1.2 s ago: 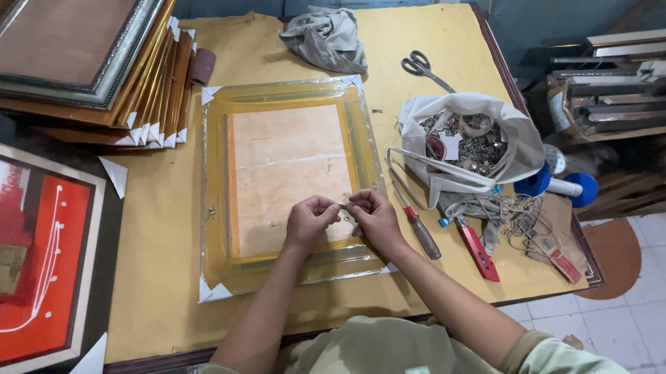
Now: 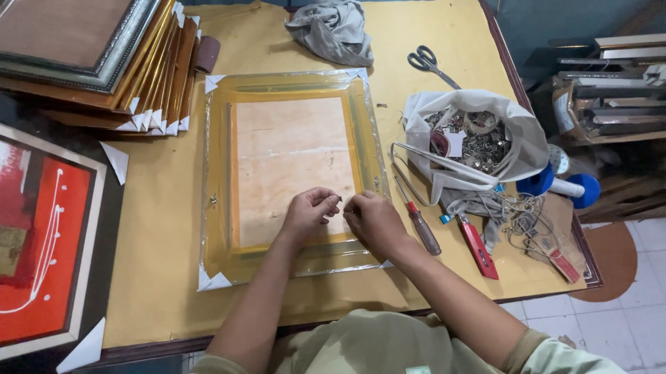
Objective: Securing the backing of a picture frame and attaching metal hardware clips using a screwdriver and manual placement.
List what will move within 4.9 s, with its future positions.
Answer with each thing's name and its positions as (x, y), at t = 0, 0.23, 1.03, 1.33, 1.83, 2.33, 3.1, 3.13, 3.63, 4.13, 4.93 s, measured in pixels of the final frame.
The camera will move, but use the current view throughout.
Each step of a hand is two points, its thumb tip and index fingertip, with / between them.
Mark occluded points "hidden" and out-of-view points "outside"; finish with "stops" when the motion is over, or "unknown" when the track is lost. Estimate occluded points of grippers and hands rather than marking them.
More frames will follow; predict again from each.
right hand: (348, 213)/(348, 211) (351, 215)/(347, 211) (350, 201)/(347, 190) (349, 203)/(348, 190) (346, 203)/(341, 198) (345, 201)/(343, 204) (350, 194)/(348, 201) (349, 195)/(347, 200) (346, 205)/(338, 205) (343, 205)/(341, 201) (344, 203)/(343, 200)

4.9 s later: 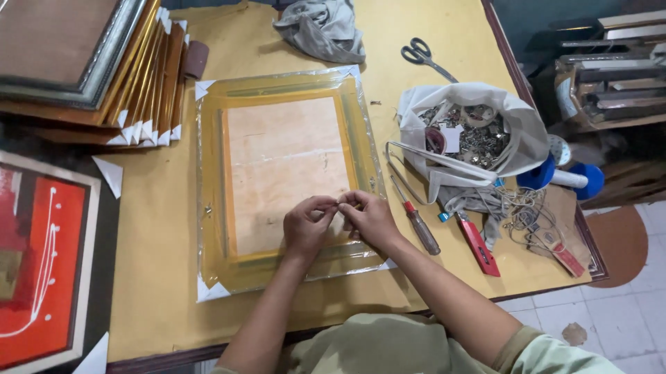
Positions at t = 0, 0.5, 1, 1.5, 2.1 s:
left hand: (337, 208)/(334, 203) (332, 206)/(338, 198) (313, 195)/(320, 189) (315, 195)/(322, 187) (319, 198)/(324, 189)
right hand: (341, 207)/(339, 204) (461, 164)/(449, 155) (496, 136)/(489, 133) (503, 135)/(494, 126) (492, 145)/(489, 137)

